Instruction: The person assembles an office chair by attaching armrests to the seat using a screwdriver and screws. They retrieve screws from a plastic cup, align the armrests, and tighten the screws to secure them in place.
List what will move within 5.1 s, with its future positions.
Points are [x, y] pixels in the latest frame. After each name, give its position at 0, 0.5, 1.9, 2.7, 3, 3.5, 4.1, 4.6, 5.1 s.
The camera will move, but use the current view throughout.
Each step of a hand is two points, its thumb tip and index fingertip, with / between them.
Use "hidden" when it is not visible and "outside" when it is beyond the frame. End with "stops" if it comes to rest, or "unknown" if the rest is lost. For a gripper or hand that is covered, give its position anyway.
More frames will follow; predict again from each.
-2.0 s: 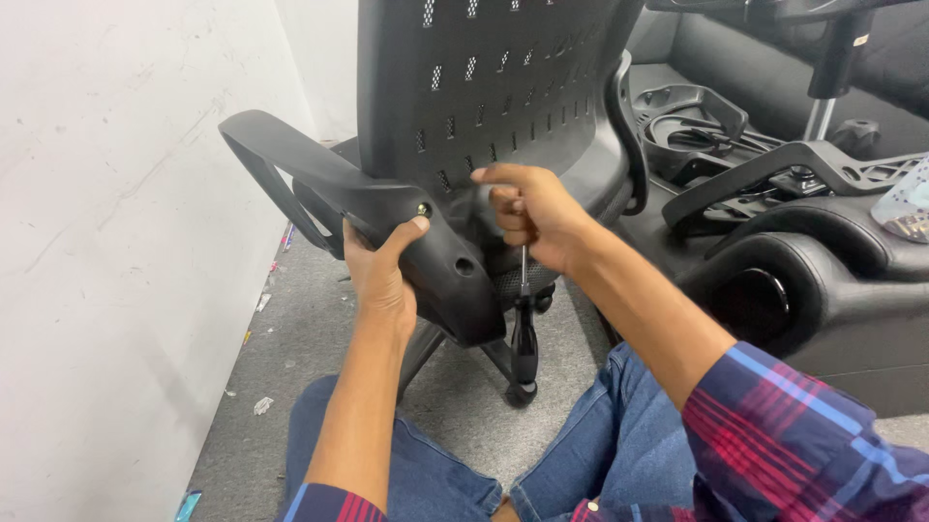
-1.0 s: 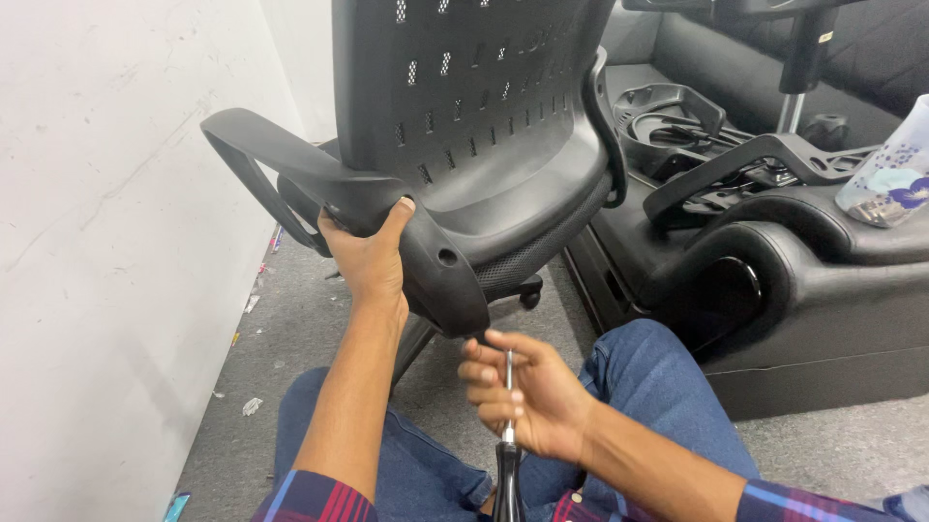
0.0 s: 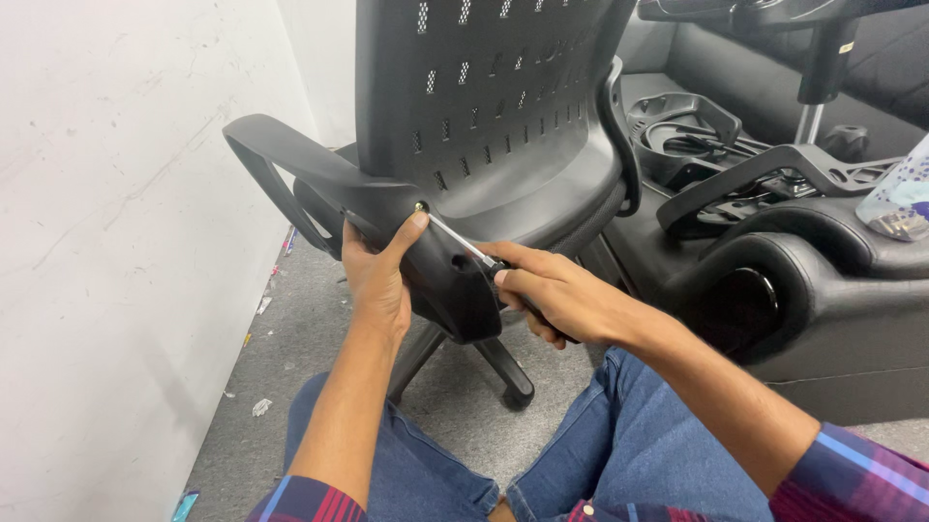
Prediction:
black-handled screwdriver: [501, 273] [508, 254] [520, 259] [513, 262] [509, 243] [510, 264] [501, 260] [492, 258] [483, 268]
right hand: [501, 275]/[466, 244] [501, 276]/[481, 232] [512, 251]/[504, 264] [508, 276]/[482, 259] [509, 255]/[505, 222] [518, 258]/[503, 275] [505, 241]/[487, 251] [492, 271]/[482, 242] [493, 241]/[473, 276]

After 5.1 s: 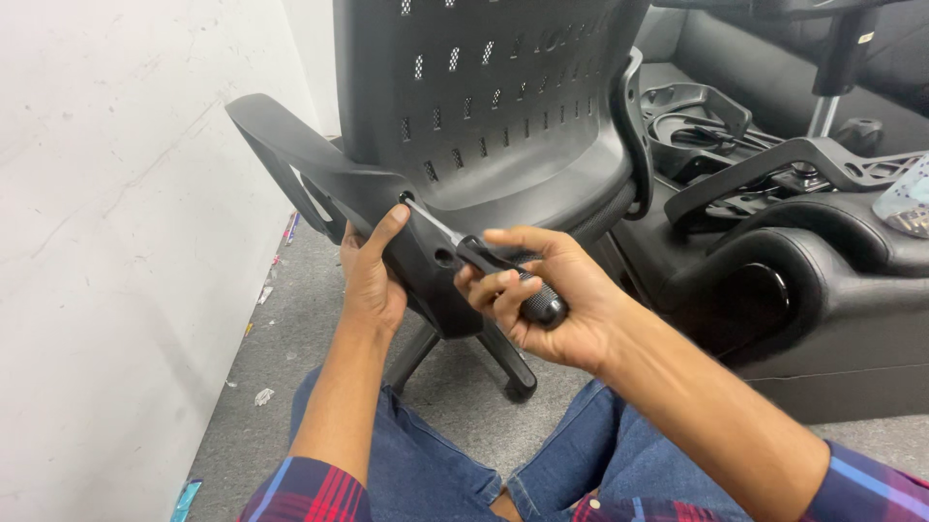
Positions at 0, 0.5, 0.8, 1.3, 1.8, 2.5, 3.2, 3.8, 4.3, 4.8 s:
black-handled screwdriver: [482, 260] [485, 268] [486, 261] [490, 227] [484, 216] [475, 242] [481, 261] [483, 264] [480, 264] [476, 268]
left hand: [404, 214]/[385, 194] [404, 218]/[382, 191] [405, 217]/[383, 191] [404, 220]/[382, 191] [401, 224]/[387, 196] [401, 227]/[389, 199] stops
right hand: [492, 232]/[471, 267] [495, 248]/[487, 248] [502, 245]/[481, 270] [491, 233]/[492, 210] [487, 226]/[479, 202] [471, 244]/[486, 235] [481, 272]/[486, 242] [483, 253]/[483, 270] [480, 259]/[466, 249] [472, 268]/[465, 251]

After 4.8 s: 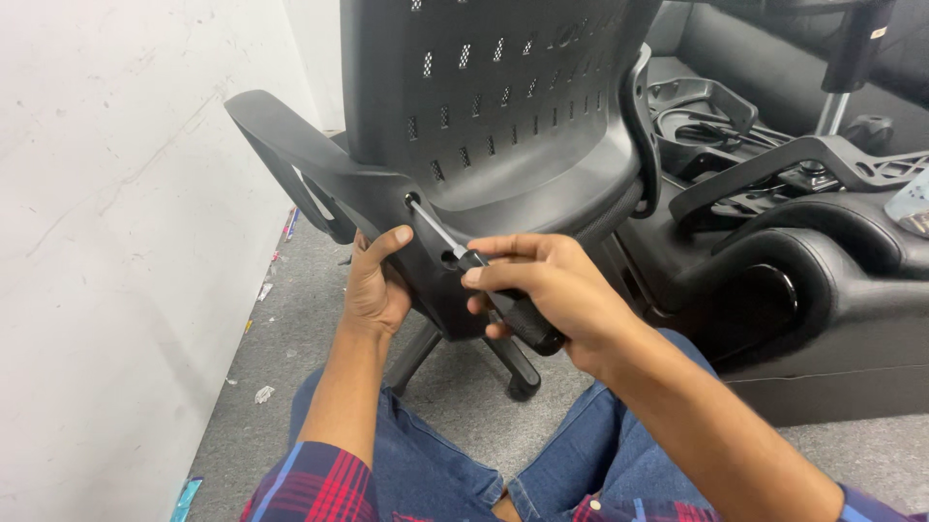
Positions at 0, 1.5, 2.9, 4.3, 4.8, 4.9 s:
left hand: [407, 234]/[398, 203] [410, 230]/[389, 189] [416, 233]/[308, 170] [407, 242]/[305, 170] [408, 238]/[312, 166] [409, 237]/[312, 166]
right hand: [477, 273]/[469, 255] [477, 277]/[469, 267] [491, 277]/[486, 245] [482, 280]/[486, 248] [502, 246]/[474, 272] [479, 272]/[464, 274]

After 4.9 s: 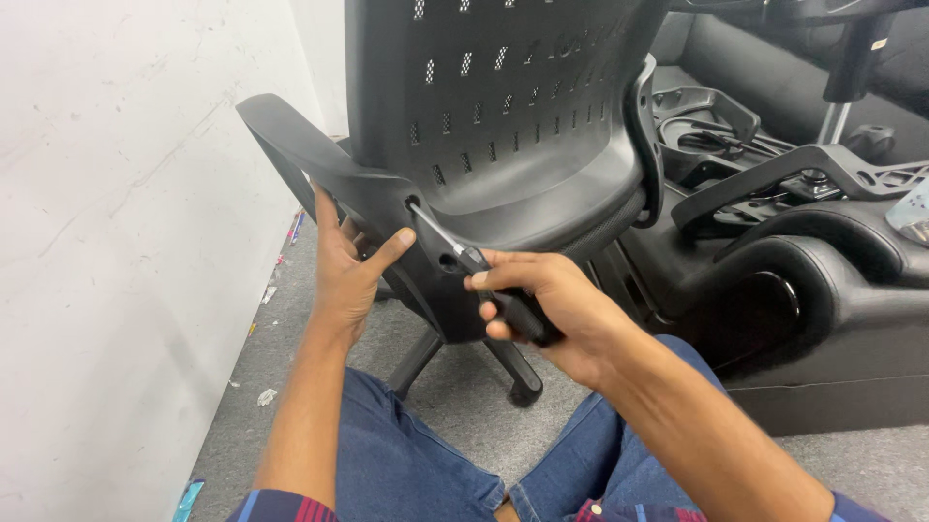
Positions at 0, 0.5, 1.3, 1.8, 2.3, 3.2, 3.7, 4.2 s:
black-handled screwdriver: [482, 271] [483, 257] [481, 267] [489, 250] [488, 268] [505, 246] [499, 256] [499, 246]
left hand: [415, 237]/[321, 166] [414, 217]/[280, 112] [397, 199]/[356, 145] [403, 203]/[356, 146] [406, 202]/[360, 146] stops
right hand: [484, 272]/[469, 274] [494, 300]/[490, 236] [502, 258]/[482, 277] [494, 257]/[484, 249] [502, 282]/[492, 263] [531, 272]/[522, 237] [541, 241]/[509, 226] [510, 265]/[481, 257]

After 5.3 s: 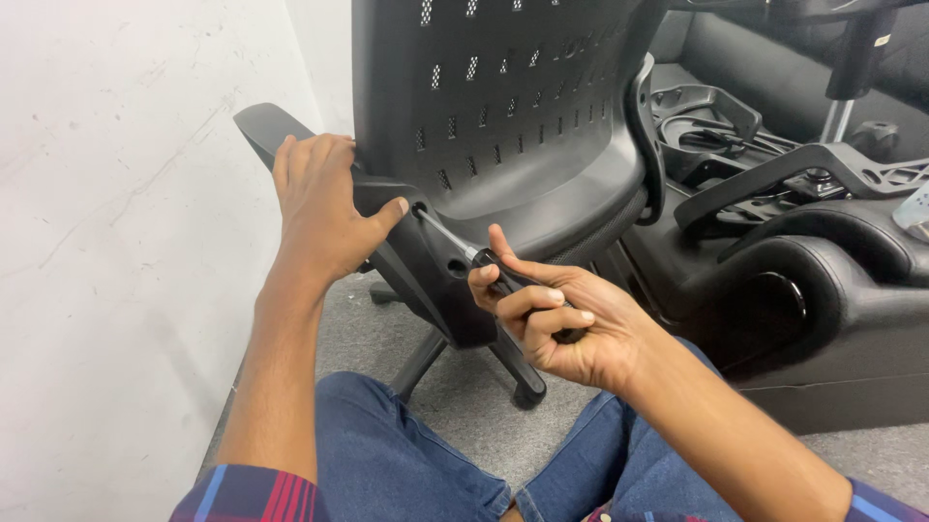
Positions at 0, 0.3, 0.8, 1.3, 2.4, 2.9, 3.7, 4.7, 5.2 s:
black-handled screwdriver: [491, 265] [506, 283] [606, 313] [657, 314] [614, 319] [549, 308] [545, 318] [604, 332] [658, 324]
floral plastic cup: [915, 213] [915, 213] [915, 213] [915, 213] [767, 179] [600, 263] [593, 278] [634, 247] [864, 180]
left hand: [406, 210]/[361, 155] [381, 217]/[333, 170] [603, 271]/[629, 284] [660, 270]/[677, 304] [615, 254]/[643, 270] [514, 239]/[560, 259] [520, 251]/[558, 270] [563, 269]/[622, 281] [645, 262]/[676, 279]
right hand: [512, 252]/[494, 228] [520, 270]/[500, 279] [612, 308]/[600, 287] [777, 297]/[779, 282] [730, 222]/[741, 217] [652, 296]/[614, 276] [611, 304]/[600, 281] [702, 268]/[673, 211] [811, 206]/[835, 183]

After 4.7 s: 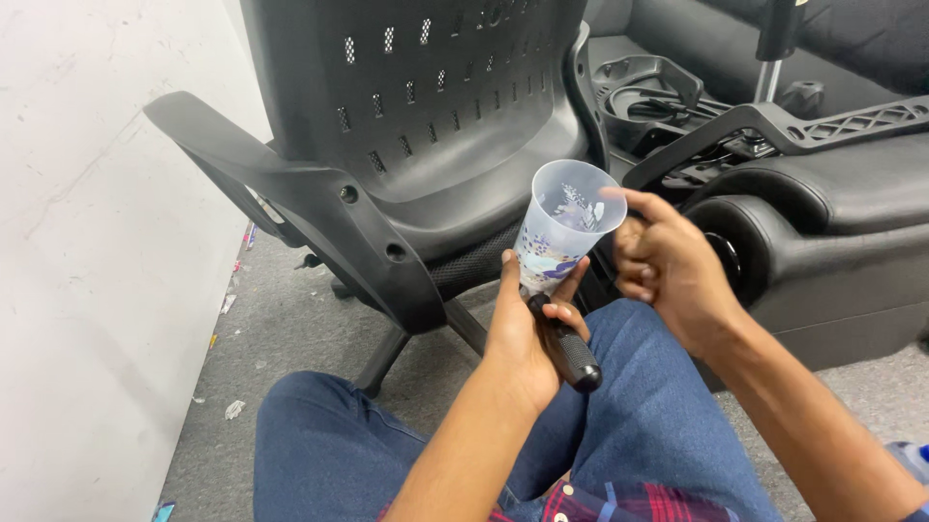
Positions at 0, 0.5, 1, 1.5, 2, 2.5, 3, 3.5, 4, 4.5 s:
black-handled screwdriver: [546, 315] [599, 303] [641, 292] [642, 291] [603, 230] [515, 230] [445, 254] [355, 244] [463, 211] [469, 193]
floral plastic cup: [563, 228] [769, 148] [898, 129] [888, 125] [879, 129] stops
black office chair: [424, 154] [424, 154] [424, 154] [424, 154] [424, 154] [424, 154] [424, 154] [424, 154] [424, 154] [368, 174]
brass screw: hidden hidden hidden hidden hidden hidden hidden hidden [521, 197] [528, 173]
left hand: [503, 255]/[561, 262] [583, 242]/[614, 257] [632, 246]/[671, 249] [638, 249]/[674, 245] [591, 197]/[615, 204] [509, 197]/[526, 210] [436, 214]/[459, 230] [364, 223]/[384, 229] [521, 203]/[506, 193] [530, 180]/[514, 173]
right hand: [628, 244]/[599, 189] [728, 177]/[750, 154] [856, 144]/[904, 143] [836, 158]/outside [631, 217]/[612, 232] [593, 217]/[562, 234] [588, 242]/[561, 216] [523, 228]/[513, 220] [539, 197]/[527, 193] [549, 158]/[528, 186]

